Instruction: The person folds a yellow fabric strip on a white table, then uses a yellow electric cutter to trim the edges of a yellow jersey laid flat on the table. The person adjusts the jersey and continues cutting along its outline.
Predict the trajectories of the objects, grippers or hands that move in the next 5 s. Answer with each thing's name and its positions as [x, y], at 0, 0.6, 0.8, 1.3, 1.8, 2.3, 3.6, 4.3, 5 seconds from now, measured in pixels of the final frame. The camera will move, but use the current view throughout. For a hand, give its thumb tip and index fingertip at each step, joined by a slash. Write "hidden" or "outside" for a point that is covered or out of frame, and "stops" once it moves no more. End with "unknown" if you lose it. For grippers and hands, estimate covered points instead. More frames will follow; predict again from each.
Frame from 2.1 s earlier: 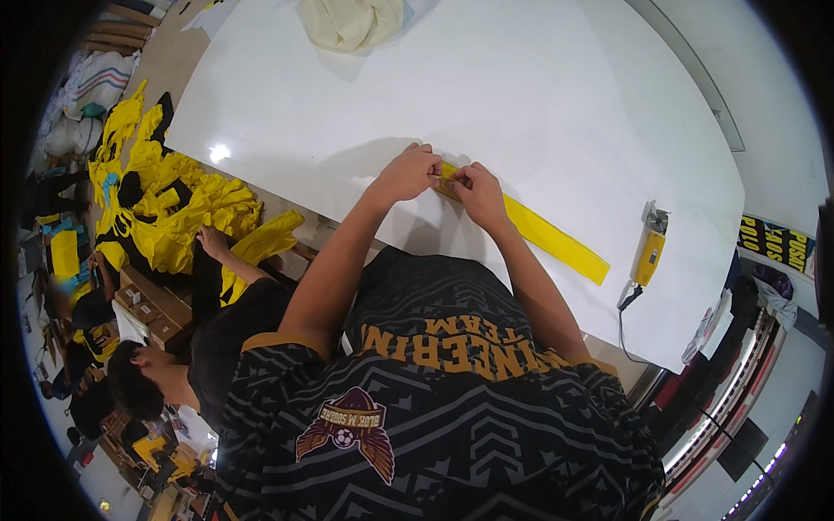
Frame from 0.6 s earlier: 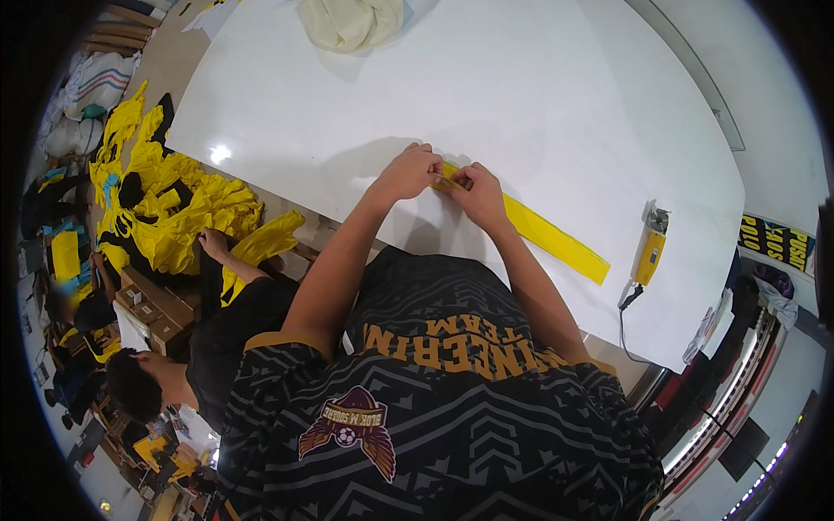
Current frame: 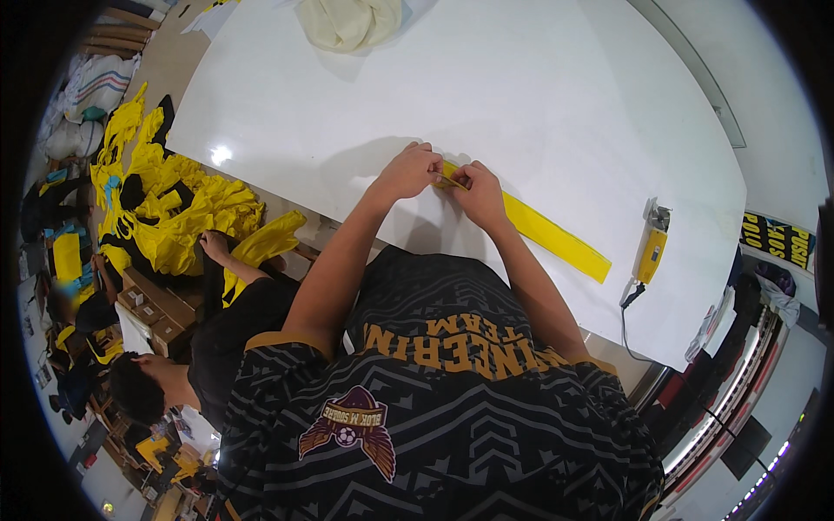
yellow fabric strip: [526, 221] [526, 222] [527, 222] [526, 221] [526, 220] [523, 218] [531, 221] [544, 232] [525, 217]
left hand: [437, 178]/[434, 172] [437, 180]/[434, 173] [436, 181]/[434, 173] [438, 181]/[435, 174] [437, 171]/[434, 167] [422, 164]/[412, 153] [474, 199]/[461, 186] [497, 206]/[492, 188] [470, 183]/[472, 167]
right hand: [447, 186]/[454, 181] [444, 186]/[454, 180] [448, 186]/[456, 179] [454, 185]/[457, 178] [451, 184]/[457, 180] [448, 183]/[454, 176] [564, 243]/[572, 235] [580, 251]/[591, 251] [583, 253]/[606, 250]

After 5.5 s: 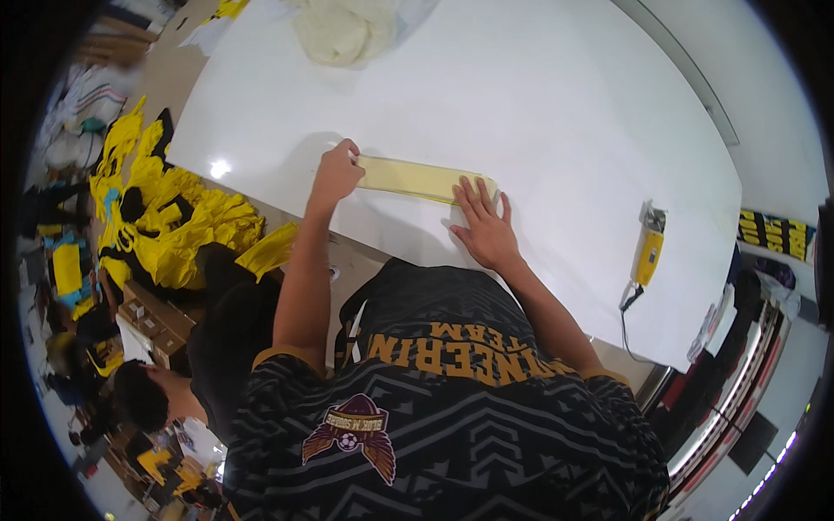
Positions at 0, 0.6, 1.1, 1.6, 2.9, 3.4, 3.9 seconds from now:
yellow fabric strip: [424, 181] [385, 177] [339, 153] [225, 122] [225, 122] [216, 136] [216, 136]
yellow and white jersey fabric: [341, 29] [341, 29] [341, 29] [341, 29] [558, 97] [597, 246] [531, 168]
left hand: [357, 169]/[353, 154] [443, 178]/[432, 156] [381, 157]/[357, 127] [251, 117]/[220, 113] [250, 115]/[225, 104] [493, 194]/[488, 147] [529, 182]/[513, 137]
right hand: [460, 225]/[464, 185] [479, 209]/[492, 175] [487, 208]/[498, 177] [450, 169]/[465, 129] [795, 224]/[798, 207] [781, 286]/[785, 277] [513, 216]/[527, 197]

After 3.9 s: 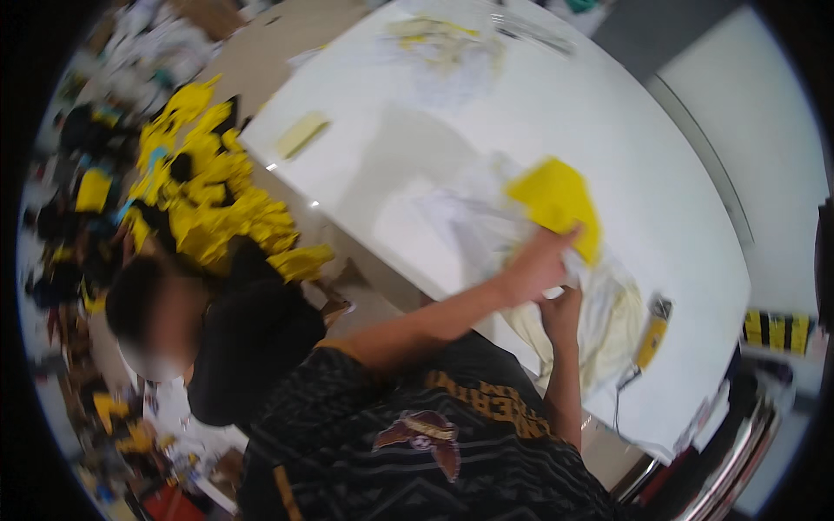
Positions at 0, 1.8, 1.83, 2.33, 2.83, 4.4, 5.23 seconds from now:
yellow and white jersey fabric: [567, 241] [630, 106] [665, 107] [690, 236] [637, 226] [694, 187] [646, 242]
left hand: [564, 250]/[558, 213] outside unknown
right hand: [541, 283]/[555, 269] [753, 282]/[763, 279] [776, 292]/[785, 291] [743, 397]/[757, 385] [608, 343]/[620, 325] [773, 322]/[774, 313] [648, 363]/[660, 358]

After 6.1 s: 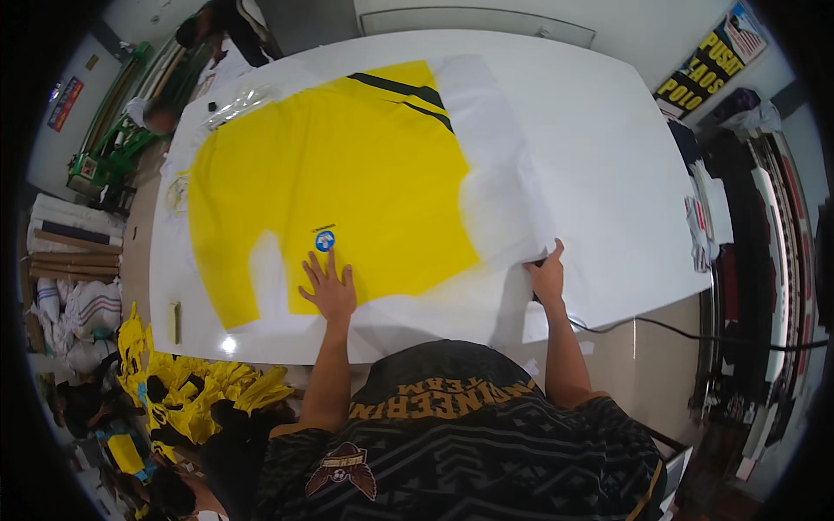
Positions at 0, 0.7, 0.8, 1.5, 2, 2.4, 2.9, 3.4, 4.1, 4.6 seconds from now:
yellow electric cutter: [537, 264] [549, 312] [550, 307] [539, 342] [569, 311] [594, 316] [587, 319] [556, 325] [485, 365] [474, 352]
left hand: [349, 268]/[331, 249] [349, 271]/[330, 251] [350, 268]/[330, 249] [338, 290]/[320, 273] [337, 287]/[318, 269] [318, 292]/[301, 276] [316, 294]/[298, 277] [319, 293]/[301, 275] [321, 304]/[304, 284] [321, 302]/[304, 282]
right hand: [530, 266]/[557, 241] [537, 339]/[562, 325] [538, 328]/[563, 317] [545, 357]/[537, 353] [563, 325]/[559, 320] [575, 317]/[573, 316] [579, 315]/[567, 319] [543, 330]/[551, 327] [491, 386]/[513, 364] [488, 374]/[509, 334]

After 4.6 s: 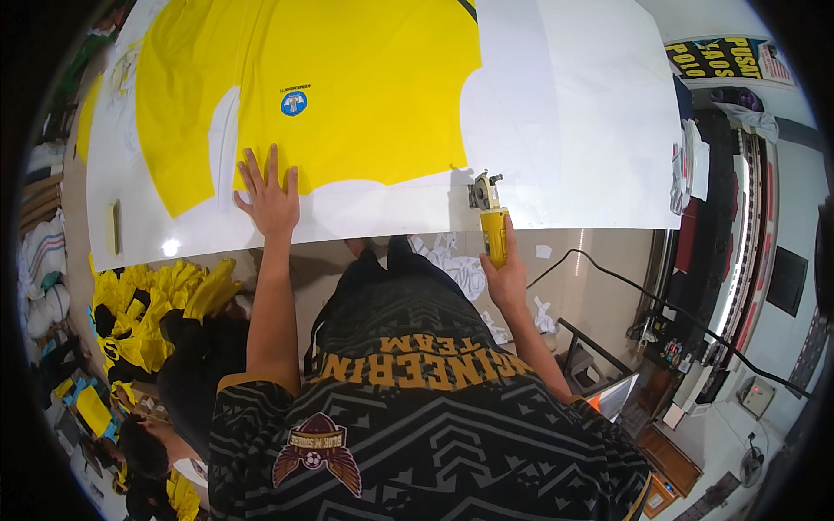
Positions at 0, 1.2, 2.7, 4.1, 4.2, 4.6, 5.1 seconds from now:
yellow electric cutter: [493, 227] [494, 217] [480, 122] [441, 163] [442, 159] [441, 143] [451, 75]
right hand: [484, 257]/[511, 216] [487, 246]/[515, 205] [465, 150]/[502, 118] [425, 194]/[465, 155] [426, 189]/[466, 151] [424, 172]/[464, 132] [439, 103]/[473, 66]

